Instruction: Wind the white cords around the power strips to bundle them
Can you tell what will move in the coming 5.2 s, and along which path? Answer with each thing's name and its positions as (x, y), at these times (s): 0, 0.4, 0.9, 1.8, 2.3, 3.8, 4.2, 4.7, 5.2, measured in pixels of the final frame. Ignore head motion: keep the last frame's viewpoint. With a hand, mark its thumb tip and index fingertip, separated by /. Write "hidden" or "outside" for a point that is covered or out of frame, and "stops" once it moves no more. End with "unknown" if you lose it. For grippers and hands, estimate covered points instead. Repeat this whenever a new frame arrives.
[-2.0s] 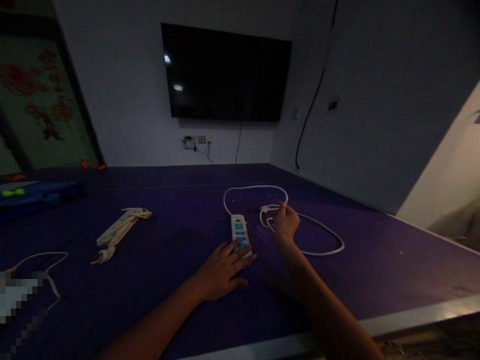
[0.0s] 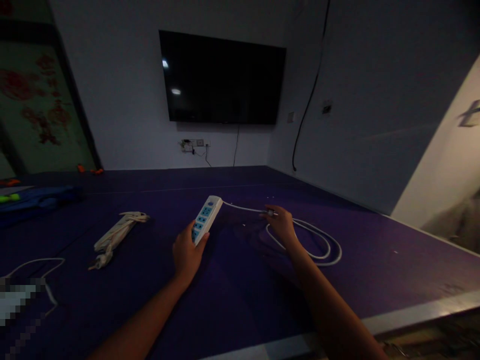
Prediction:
white power strip with blue sockets and white cord: (205, 219) (202, 220) (205, 212) (206, 217) (209, 233) (191, 224) (179, 217) (191, 222) (193, 222)
left hand: (207, 233)/(196, 222) (203, 231)/(192, 223) (206, 233)/(192, 217) (204, 234)/(191, 217) (191, 243)/(203, 226) (201, 228)/(185, 228) (184, 220)/(177, 229) (197, 228)/(186, 226) (198, 228)/(186, 227)
right hand: (263, 213)/(263, 207) (255, 219)/(255, 211) (252, 216)/(251, 212) (238, 227)/(231, 221) (228, 240)/(227, 233) (243, 230)/(246, 224) (258, 226)/(255, 228) (255, 241)/(253, 236) (283, 220)/(285, 219)

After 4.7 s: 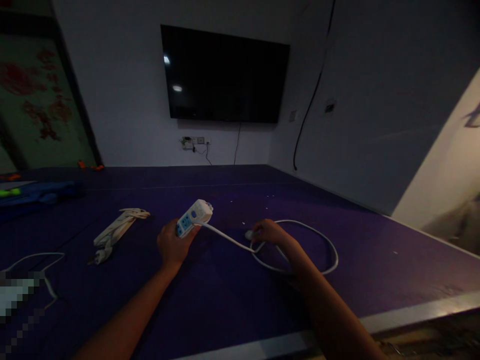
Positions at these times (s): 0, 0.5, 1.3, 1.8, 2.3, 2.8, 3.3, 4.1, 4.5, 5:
white power strip with blue sockets and white cord: (190, 219) (192, 219) (189, 218) (185, 216) (189, 225) (189, 232) (206, 243) (205, 230) (185, 224) (192, 231)
left hand: (196, 225)/(185, 223) (197, 225)/(185, 224) (197, 225)/(184, 225) (192, 223)/(180, 224) (201, 230)/(183, 224) (205, 236)/(187, 232) (223, 257)/(206, 239) (218, 237)/(200, 231) (199, 228)/(179, 224) (205, 236)/(191, 224)
right hand: (253, 239)/(252, 234) (282, 219)/(284, 217) (278, 209)/(274, 209) (241, 233)/(240, 245) (279, 217)/(280, 220) (228, 233)/(222, 222) (239, 219)/(243, 226) (227, 236)/(229, 238) (214, 246)/(219, 246) (217, 243)/(220, 243)

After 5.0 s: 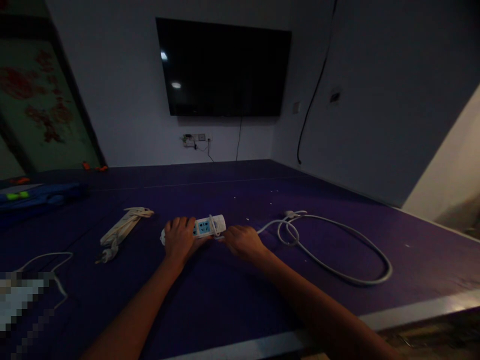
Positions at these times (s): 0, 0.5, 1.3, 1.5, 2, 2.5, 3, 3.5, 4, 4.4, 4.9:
white power strip with blue sockets and white cord: (197, 229) (205, 236) (208, 241) (211, 246) (216, 243) (209, 230) (212, 229) (213, 224) (217, 247) (214, 246) (205, 237)
left hand: (209, 233)/(195, 222) (221, 250)/(206, 229) (225, 260)/(209, 236) (226, 266)/(213, 237) (227, 257)/(212, 235) (219, 237)/(202, 231) (217, 237)/(204, 233) (217, 231)/(212, 229) (211, 222)/(227, 239) (211, 223)/(220, 239) (207, 218)/(206, 234)
right hand: (222, 241)/(225, 240) (222, 241)/(228, 226) (227, 231)/(229, 229) (227, 234)/(228, 234) (230, 227)/(229, 232) (216, 240)/(214, 234) (220, 248)/(215, 231) (229, 232)/(223, 229) (236, 220)/(227, 233) (234, 224)/(228, 234) (227, 222)/(226, 235)

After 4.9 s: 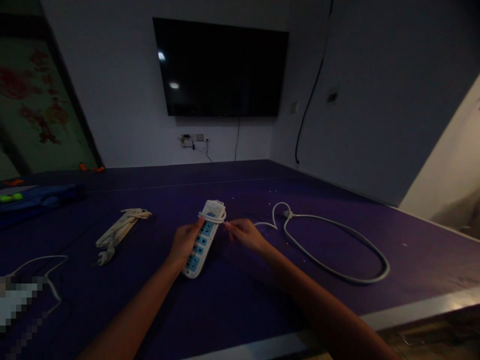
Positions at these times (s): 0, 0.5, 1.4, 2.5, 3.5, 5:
white power strip with blue sockets and white cord: (203, 238) (199, 234) (198, 231) (202, 238) (203, 248) (213, 260)
left hand: (204, 218)/(204, 235) (203, 220)/(199, 231) (205, 228)/(196, 209) (208, 234)/(203, 217) (225, 265)/(211, 241) (231, 291)/(221, 252)
right hand: (225, 223)/(224, 236) (225, 234)/(222, 233) (228, 240)/(222, 238) (223, 239)/(221, 236) (219, 258)/(215, 238) (227, 245)/(224, 245)

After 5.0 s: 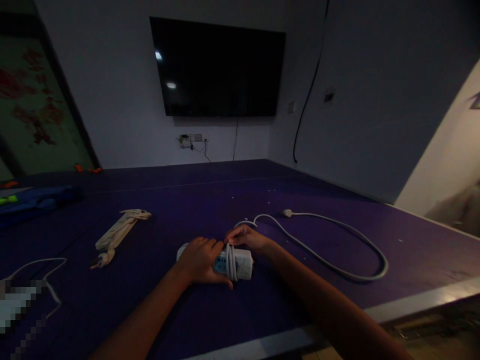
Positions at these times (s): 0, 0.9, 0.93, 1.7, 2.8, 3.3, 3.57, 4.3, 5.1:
white power strip with blue sockets and white cord: (215, 260) (214, 256) (214, 255) (209, 231) (196, 233) (200, 240) (203, 249) (206, 248) (187, 222)
left hand: (233, 290)/(222, 252) (229, 277)/(222, 242) (228, 277)/(222, 241) (213, 236)/(205, 221) (210, 229)/(194, 232) (216, 239)/(202, 237) (220, 245)/(211, 244) (225, 268)/(210, 243) (200, 226)/(186, 224)
right hand: (228, 244)/(225, 244) (226, 239)/(225, 244) (226, 238)/(225, 244) (223, 239)/(217, 237) (220, 240)/(223, 237) (221, 246)/(222, 228) (223, 259)/(220, 232) (226, 249)/(226, 226) (239, 222)/(229, 216)

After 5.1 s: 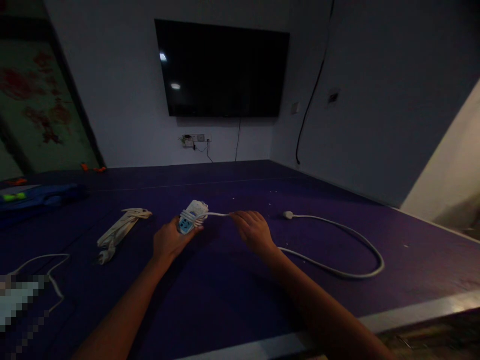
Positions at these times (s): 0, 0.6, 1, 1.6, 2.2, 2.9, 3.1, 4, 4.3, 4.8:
white power strip with blue sockets and white cord: (187, 222) (210, 253) (220, 270) (220, 269) (221, 268) (221, 267) (220, 259) (213, 245) stops
left hand: (199, 226)/(186, 224) (229, 274)/(212, 249) (236, 302)/(225, 264) (237, 300)/(224, 261) (238, 299)/(223, 264) (238, 299)/(222, 264) (235, 288)/(219, 254) (231, 263)/(215, 229) (231, 263)/(215, 233) (231, 260)/(212, 229)
right hand: (238, 224)/(229, 217) (243, 217)/(237, 210) (228, 226)/(224, 221) (225, 229)/(223, 227) (224, 229)/(229, 231) (229, 226)/(232, 229) (230, 226)/(233, 229) (230, 243)/(231, 243) (230, 247)/(228, 245) (229, 246)/(226, 246)

